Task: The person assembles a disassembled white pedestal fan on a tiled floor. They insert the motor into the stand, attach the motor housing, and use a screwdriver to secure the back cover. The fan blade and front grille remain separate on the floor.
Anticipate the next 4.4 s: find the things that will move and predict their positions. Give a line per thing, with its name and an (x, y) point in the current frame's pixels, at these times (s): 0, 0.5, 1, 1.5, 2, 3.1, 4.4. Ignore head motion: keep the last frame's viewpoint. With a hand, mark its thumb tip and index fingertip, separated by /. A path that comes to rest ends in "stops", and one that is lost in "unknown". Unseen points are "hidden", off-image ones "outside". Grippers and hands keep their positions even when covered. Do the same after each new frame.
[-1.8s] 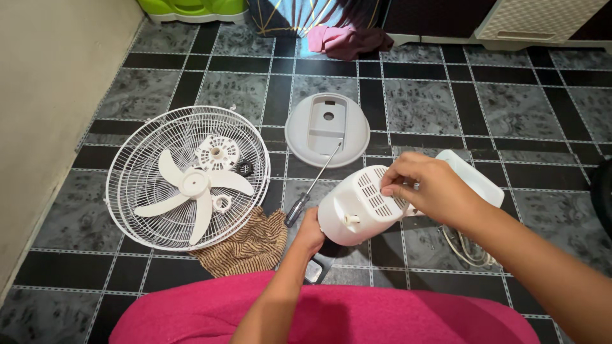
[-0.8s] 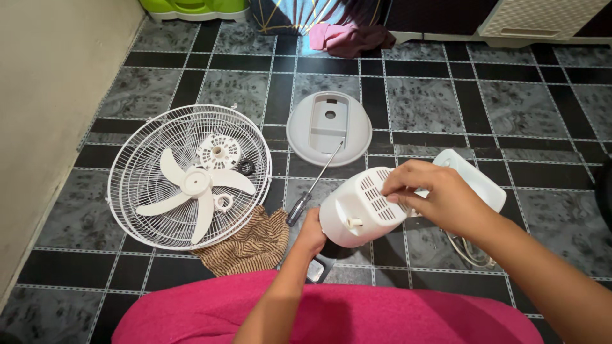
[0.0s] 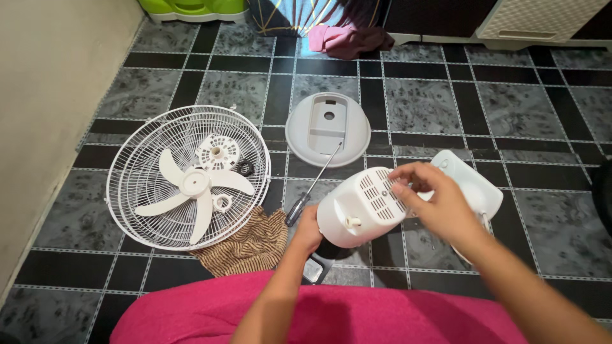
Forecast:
white fan motor housing with stand: (367, 208) (372, 216) (377, 212) (379, 209) (377, 205) (401, 173) (410, 171)
small white oscillation knob: (353, 222) (357, 236) (361, 231) (365, 230) (356, 224) (391, 138) (376, 134)
left hand: (335, 214)/(341, 204) (343, 220)/(347, 210) (344, 218)/(348, 210) (343, 217)/(347, 209) (339, 212)/(338, 204) (369, 139)/(378, 123) (396, 180)/(372, 132)
right hand: (392, 191)/(391, 179) (390, 206)/(387, 196) (387, 237)/(380, 171) (386, 251)/(386, 172) (383, 250)/(405, 174) (413, 129)/(397, 122) (446, 119)/(422, 125)

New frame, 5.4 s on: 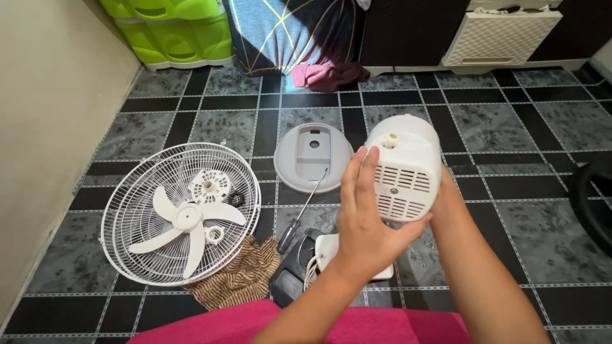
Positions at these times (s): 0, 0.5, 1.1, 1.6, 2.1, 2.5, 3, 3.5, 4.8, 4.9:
white fan motor housing with stand: (402, 182) (404, 177) (402, 175) (407, 186) (384, 199) (373, 196) (376, 198) (377, 195) (416, 191) (419, 189)
small white oscillation knob: (390, 140) (394, 128) (405, 136) (413, 144) hidden hidden hidden (343, 131) (310, 258) (310, 258)
left hand: (429, 217)/(370, 147) (416, 210)/(368, 138) (408, 209)/(381, 120) (407, 229)/(388, 165) (383, 164)/(378, 153) (345, 165)/(350, 159) (357, 165)/(357, 156) (329, 128)/(336, 110) (425, 234)/(366, 181) (440, 242)/(393, 193)
right hand: (410, 133)/(389, 138) (420, 127)/(401, 129) (420, 123)/(398, 127) (432, 121)/(411, 124) (409, 132)/(389, 136) (395, 135)/(376, 139) (396, 136)/(378, 139) (404, 133)/(385, 134) (443, 140)/(424, 139) (443, 140)/(423, 138)

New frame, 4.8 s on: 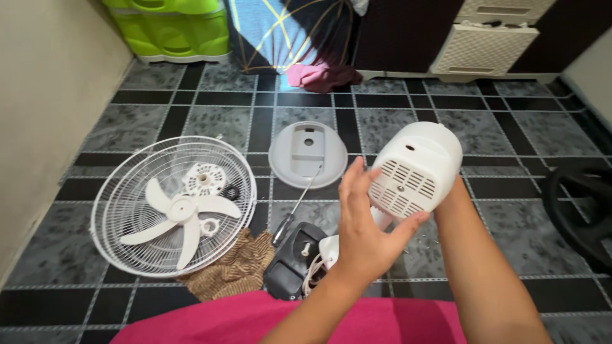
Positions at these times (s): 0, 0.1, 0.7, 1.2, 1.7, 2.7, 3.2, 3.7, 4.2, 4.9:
white fan motor housing with stand: (411, 182) (414, 180) (419, 176) (416, 181) (399, 182) (393, 163) (396, 161) (398, 175) (379, 175) (349, 171)
left hand: (425, 215)/(372, 164) (439, 223)/(396, 177) (433, 210)/(413, 184) (426, 222)/(398, 151) (409, 232)/(407, 162) (407, 169)/(383, 109) (404, 169)/(394, 110) (402, 185)/(399, 146) (370, 176)/(364, 136) (291, 142)/(294, 120)
right hand: (434, 136)/(416, 135) (434, 136)/(415, 134) (427, 134)/(408, 134) (427, 126)/(406, 126) (415, 158)/(396, 154) (398, 136)/(376, 131) (400, 121)/(383, 120) (397, 128)/(381, 131) (391, 126)/(379, 128) (403, 176)/(375, 171)

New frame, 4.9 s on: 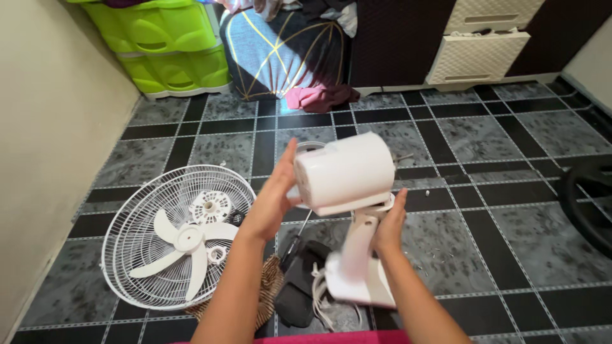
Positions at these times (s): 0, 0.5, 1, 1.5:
white fan motor housing with stand: (350, 193) (339, 192) (366, 201) (405, 196)
left hand: (288, 170)/(291, 148) (309, 207)/(289, 160) (357, 234)/(328, 182) (415, 225)/(357, 163)
right hand: (406, 194)/(378, 190) (394, 191)/(367, 197) (383, 197)/(385, 183) (456, 147)/(437, 149)

